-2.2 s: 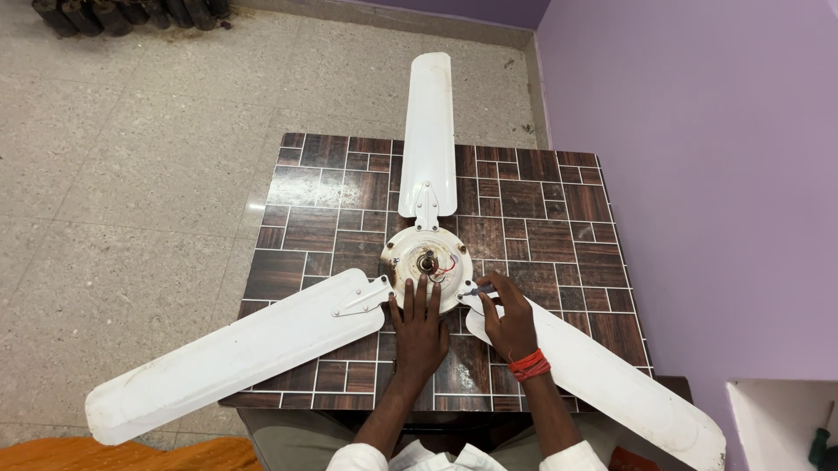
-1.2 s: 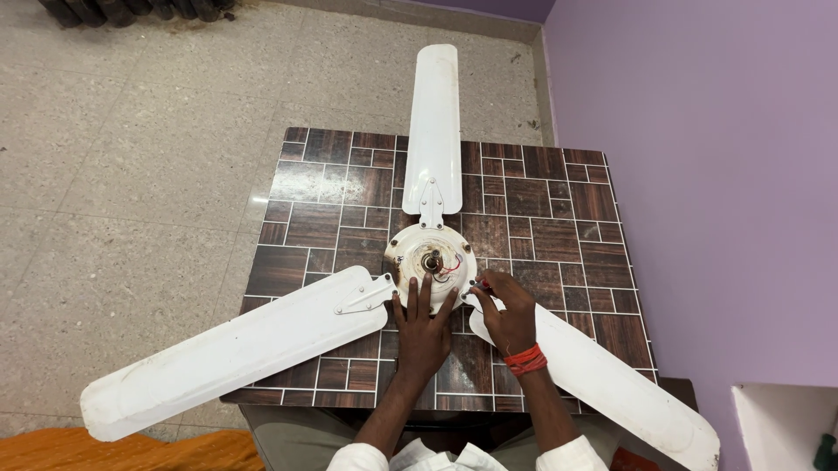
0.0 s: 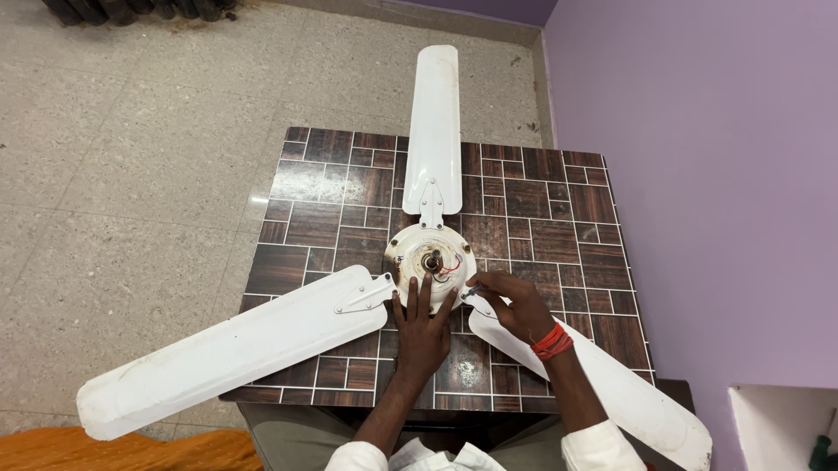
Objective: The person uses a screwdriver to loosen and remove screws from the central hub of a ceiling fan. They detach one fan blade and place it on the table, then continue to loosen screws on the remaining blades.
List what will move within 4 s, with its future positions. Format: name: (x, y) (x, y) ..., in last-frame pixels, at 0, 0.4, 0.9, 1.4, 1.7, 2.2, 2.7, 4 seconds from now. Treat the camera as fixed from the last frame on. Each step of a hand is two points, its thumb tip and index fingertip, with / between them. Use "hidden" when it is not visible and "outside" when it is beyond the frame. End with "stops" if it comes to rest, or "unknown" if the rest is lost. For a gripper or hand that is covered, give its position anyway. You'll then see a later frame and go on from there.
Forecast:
right hand: (479, 295)/(470, 280) (473, 291)/(477, 273) (484, 289)/(485, 276) (489, 287)/(489, 275) (480, 290)/(486, 285) (479, 292)/(487, 289) (484, 292)/(487, 283) (485, 291)/(491, 294)

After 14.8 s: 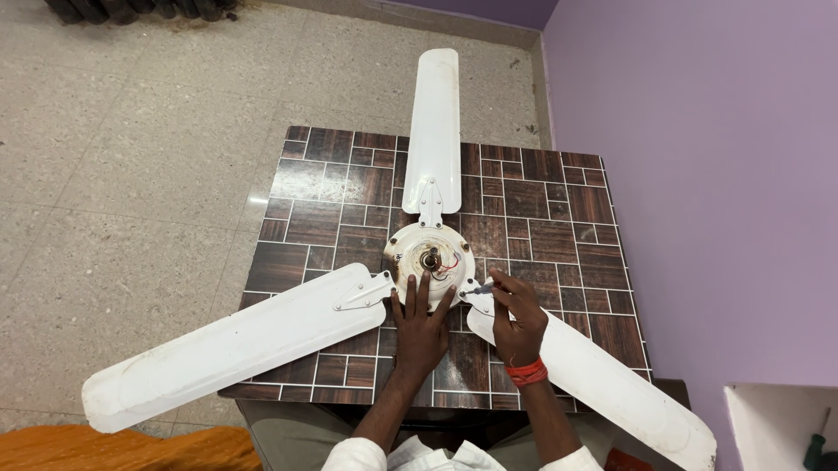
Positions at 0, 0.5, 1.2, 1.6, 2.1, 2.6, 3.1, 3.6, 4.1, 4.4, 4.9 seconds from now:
small blue screwdriver with red cap: (482, 289) (480, 289) (481, 289) (478, 293) (479, 290) (476, 297) (476, 294) (480, 290) (488, 325) (473, 351) (478, 353)
right hand: (494, 291)/(489, 288) (488, 292)/(491, 285) (491, 292)/(491, 290) (478, 296)/(485, 293) (491, 292)/(485, 291) (469, 305)/(480, 302) (476, 302)/(483, 294) (486, 297)/(490, 287) (496, 323)/(504, 313) (472, 349)/(479, 340) (475, 354)/(481, 340)

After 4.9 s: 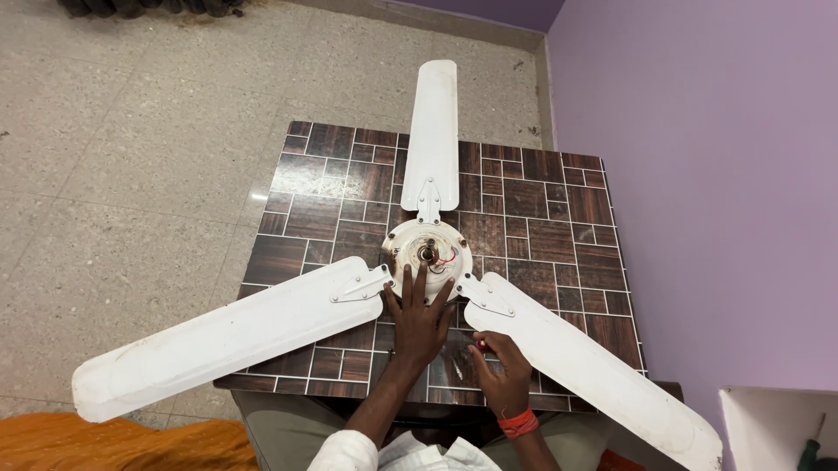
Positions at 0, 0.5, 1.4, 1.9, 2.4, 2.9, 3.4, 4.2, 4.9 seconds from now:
small blue screwdriver with red cap: (474, 348) (490, 325) (491, 320) (491, 321) (486, 323) (488, 322) (485, 315) (491, 272) (485, 269)
left hand: (453, 308)/(452, 282) (455, 295)/(461, 281) (417, 311)/(418, 301) (380, 342)/(379, 334) (379, 357)/(380, 342) (380, 360)/(380, 342) (405, 328)/(403, 307) (450, 249)/(420, 226) (450, 251)/(423, 226)
right hand: (471, 348)/(477, 335) (487, 325)/(491, 315) (504, 311)/(507, 302) (505, 314)/(508, 305) (499, 316)/(502, 306) (499, 315)/(503, 306) (499, 314)/(503, 302) (490, 270)/(496, 260) (481, 268)/(490, 259)

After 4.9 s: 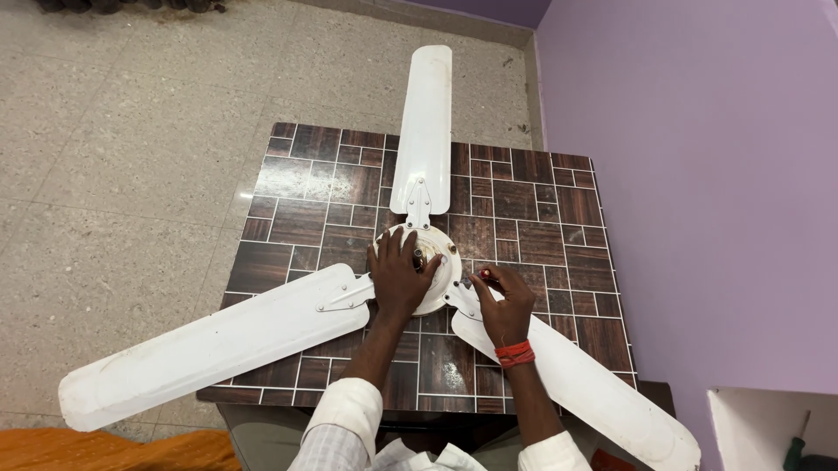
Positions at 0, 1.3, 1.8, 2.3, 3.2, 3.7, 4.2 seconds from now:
right hand: (472, 279)/(481, 269) (471, 279)/(474, 271) (472, 281)/(471, 269) (471, 284)/(464, 272) (460, 274)/(471, 265) (467, 276)/(473, 265) (468, 271)/(481, 259)

